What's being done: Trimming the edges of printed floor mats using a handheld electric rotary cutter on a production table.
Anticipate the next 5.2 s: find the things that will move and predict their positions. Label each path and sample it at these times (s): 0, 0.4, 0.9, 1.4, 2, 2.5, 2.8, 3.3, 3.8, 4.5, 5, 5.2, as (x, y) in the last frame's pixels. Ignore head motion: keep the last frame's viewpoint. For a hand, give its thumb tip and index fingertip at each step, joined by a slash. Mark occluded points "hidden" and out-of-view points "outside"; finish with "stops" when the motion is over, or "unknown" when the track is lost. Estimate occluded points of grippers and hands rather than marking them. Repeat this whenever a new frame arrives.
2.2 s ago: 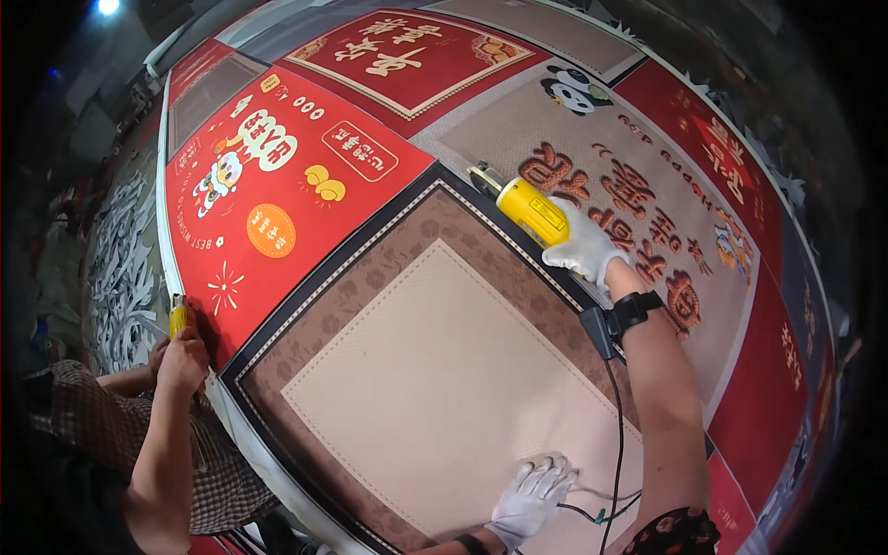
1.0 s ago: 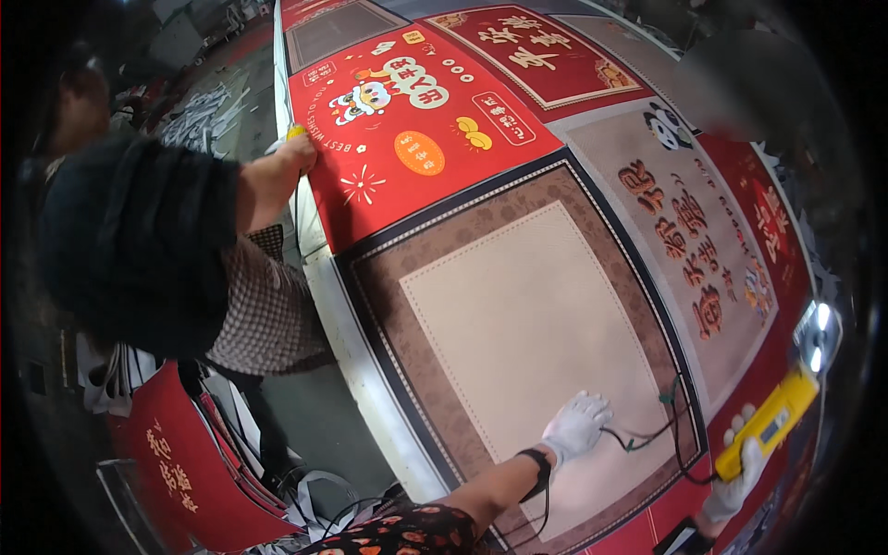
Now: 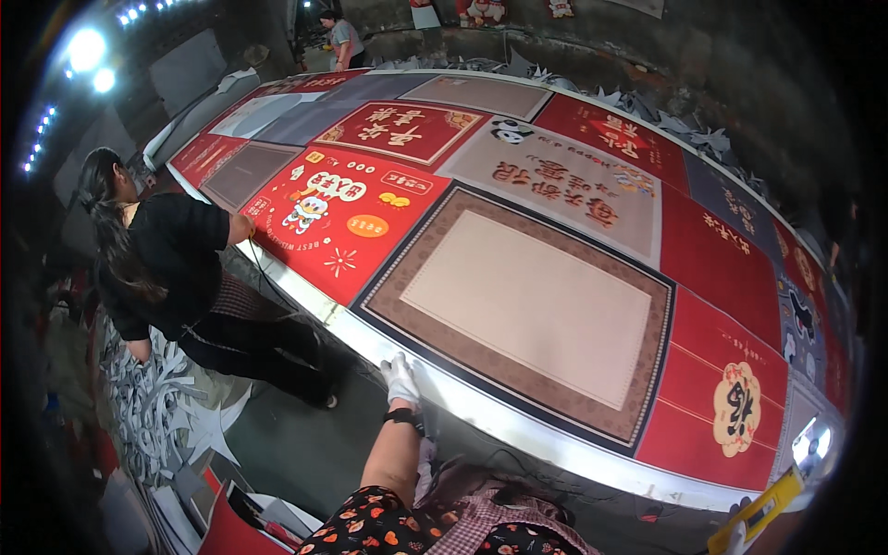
yellow electric rotary cutter: (767, 502) (681, 514) (443, 480) (307, 364) (314, 324) (338, 329) (360, 343) (406, 372) (471, 403) (575, 453) (633, 474) (653, 475)
left hand: (400, 353)/(386, 359) (403, 310)/(415, 308) (380, 276)/(384, 285) (413, 268)/(417, 273) (413, 273)/(412, 282) (413, 277)/(415, 285) (411, 246)/(417, 242) (428, 296)/(443, 277) (424, 288)/(439, 273) (407, 277)/(425, 264) (556, 342)/(569, 319) (621, 376)/(629, 353)
right hand: (744, 519)/(756, 499) (639, 516)/(665, 494) (400, 490)/(444, 488) (271, 357)/(304, 370) (297, 307)/(311, 327) (326, 306)/(335, 334) (346, 319)/(355, 345) (388, 348)/(399, 378) (453, 376)/(464, 408) (555, 431)/(564, 462) (617, 456)/(620, 485) (639, 457)/(641, 485)

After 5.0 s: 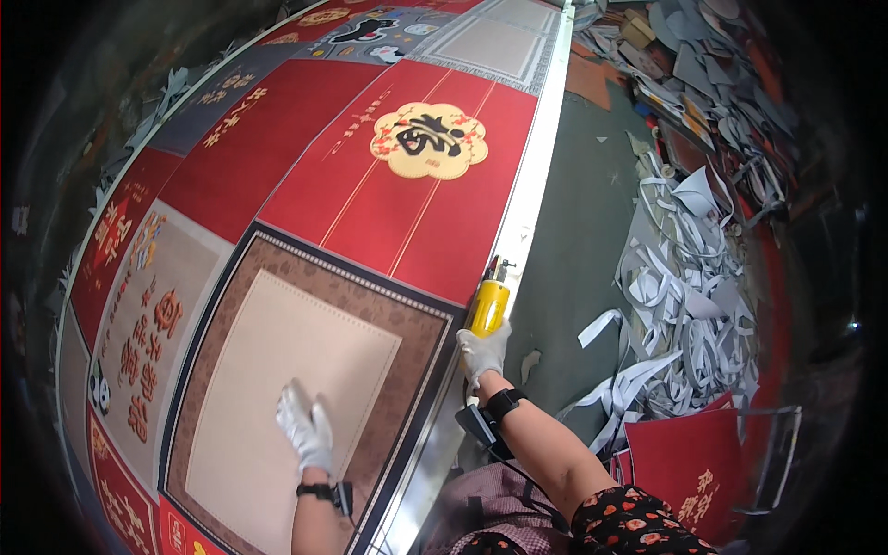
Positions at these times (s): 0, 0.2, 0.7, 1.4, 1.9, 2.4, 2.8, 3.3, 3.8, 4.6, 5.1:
yellow electric rotary cutter: (488, 304) (493, 273) (518, 208) (535, 148) (542, 122) (546, 99) (554, 85) (553, 71) (556, 60) (559, 41) (561, 37)
left hand: (315, 406)/(287, 388) (357, 317)/(329, 303) (358, 320)/(332, 308) (345, 313)/(326, 299) (459, 144)/(439, 133) (449, 156)/(434, 139) (443, 173)/(429, 152) (481, 91)/(470, 81) (496, 73)/(484, 65) (489, 82)/(478, 71) (522, 43)/(513, 37)
right hand: (463, 332)/(500, 316) (467, 299)/(503, 285) (498, 226)/(524, 219) (521, 159)/(541, 158) (529, 129)/(544, 131) (535, 104)/(550, 107) (543, 90)/(556, 92) (546, 74)/(557, 76) (549, 61)/(560, 65) (554, 41)/(562, 46) (556, 38)/(564, 42)

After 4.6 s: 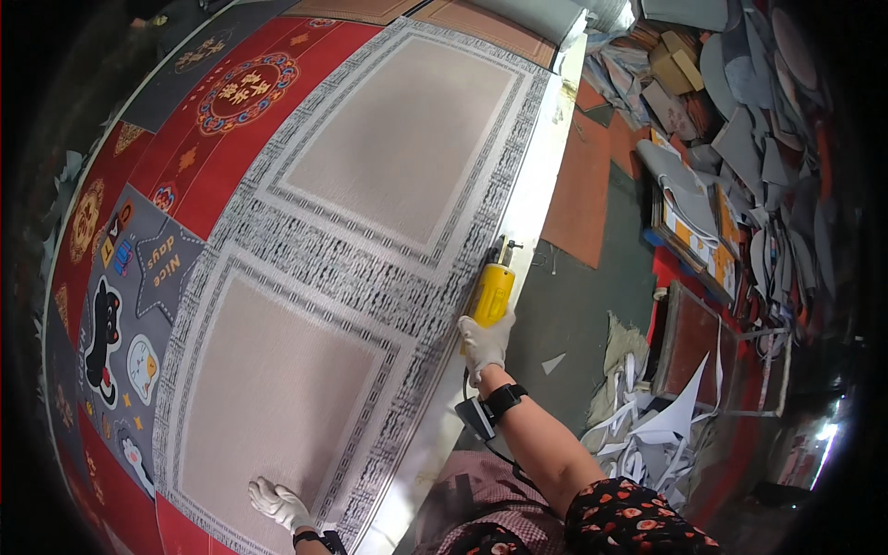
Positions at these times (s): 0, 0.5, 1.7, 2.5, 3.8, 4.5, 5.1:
yellow electric rotary cutter: (493, 291) (519, 223) (553, 124) (589, 86) (593, 186) (620, 395) hidden
long pale gray mat edge strip: hidden hidden (511, 223) (511, 223) (595, 467) (696, 491) (621, 552)
left hand: (279, 486)/(257, 474) (388, 279)/(363, 263) (451, 243)/(428, 233) (515, 215)/(506, 194) (689, 294)/(684, 294) (787, 487)/(790, 488) (705, 514)/(692, 505)
right hand: (465, 318)/(498, 303) (497, 246)/(527, 237) (537, 132)/(559, 135) (579, 94)/(590, 94) (616, 193)/(581, 196) (646, 392)/(598, 385) unknown

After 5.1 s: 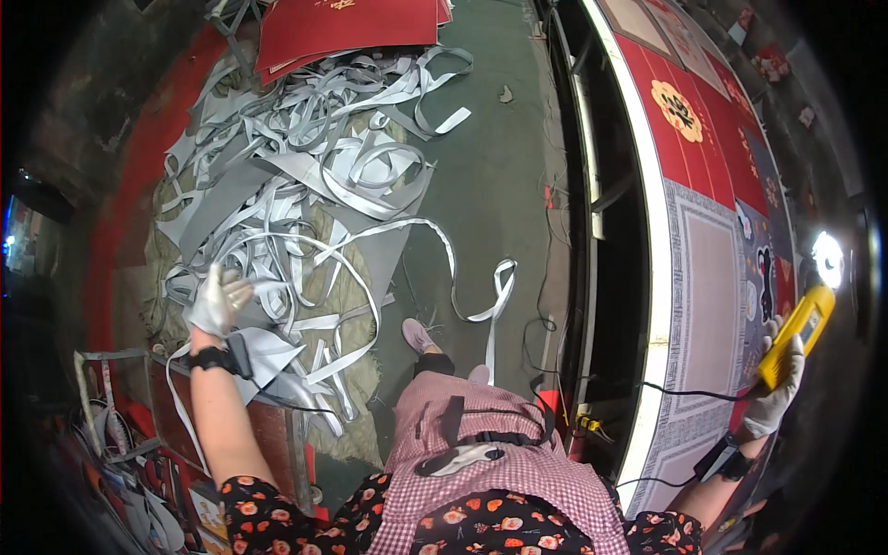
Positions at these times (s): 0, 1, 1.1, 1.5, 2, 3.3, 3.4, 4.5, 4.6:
yellow electric rotary cutter: (799, 330) (621, 147) (626, 152) (649, 185) (717, 453) (604, 456) (604, 454) (612, 449) (612, 449)
long pale gray mat edge strip: (388, 226) (182, 166) (182, 166) hidden hidden hidden hidden hidden hidden
left hand: (206, 267)/(227, 279) (143, 313)/(153, 306) (177, 306)/(188, 304) (329, 210)/(330, 199) (524, 383)/(547, 381) (659, 327)/(673, 315) (663, 329)/(678, 317) unknown
right hand: (792, 347)/(786, 322) (617, 160)/(611, 151) (625, 163)/(621, 155) (641, 194)/(645, 190) (693, 456)/(707, 435) (590, 455)/(599, 469) (590, 452)/(600, 466) (603, 445)/(612, 461) (604, 446)/(613, 462)

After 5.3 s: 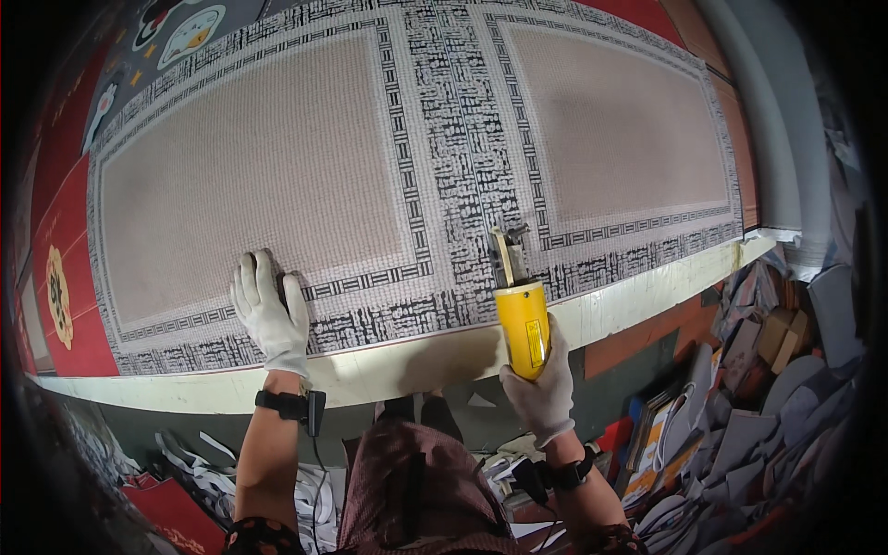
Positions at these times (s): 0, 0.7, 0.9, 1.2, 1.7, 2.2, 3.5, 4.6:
yellow electric rotary cutter: (520, 318) (504, 211) (497, 187) (486, 141) (471, 74) (460, 11) outside (151, 436)
left hand: (286, 278)/(260, 254) (278, 158)/(247, 143) (283, 149)/(250, 135) (282, 159)/(250, 142) (284, 168)/(253, 147) (288, 172)/(255, 151) (271, 517)/(273, 510) (98, 348)/(84, 333)
right hand: (509, 364)/(554, 315) (493, 265)/(534, 212) (487, 240)/(530, 190) (474, 189)/(518, 146) (455, 115)/(494, 83) (441, 43)/(474, 20) outside/(198, 547) (158, 470)/(159, 438)

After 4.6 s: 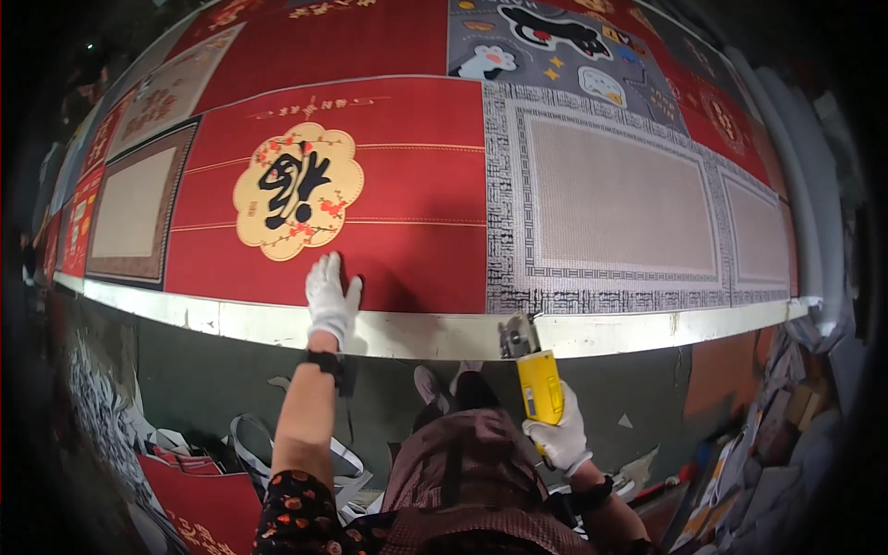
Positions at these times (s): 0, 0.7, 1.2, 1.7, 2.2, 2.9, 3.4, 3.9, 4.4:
yellow electric rotary cutter: (537, 380) (509, 373) (508, 376) (504, 355) (505, 303) (505, 218) (503, 170) (500, 129) (510, 89)
left hand: (357, 281)/(331, 253) (348, 246)/(324, 225) (346, 244)/(324, 224) (347, 245)/(323, 225) (344, 243)/(323, 220) (343, 251)/(324, 227) (339, 261)/(321, 234) (341, 266)/(321, 238) (349, 263)/(329, 235)
right hand: (526, 425)/(550, 381) (493, 405)/(530, 372) (491, 409)/(527, 375) (493, 386)/(528, 353) (487, 339)/(525, 309) (490, 251)/(518, 222) (489, 201)/(514, 174) (486, 155)/(506, 136) (491, 109)/(512, 95)

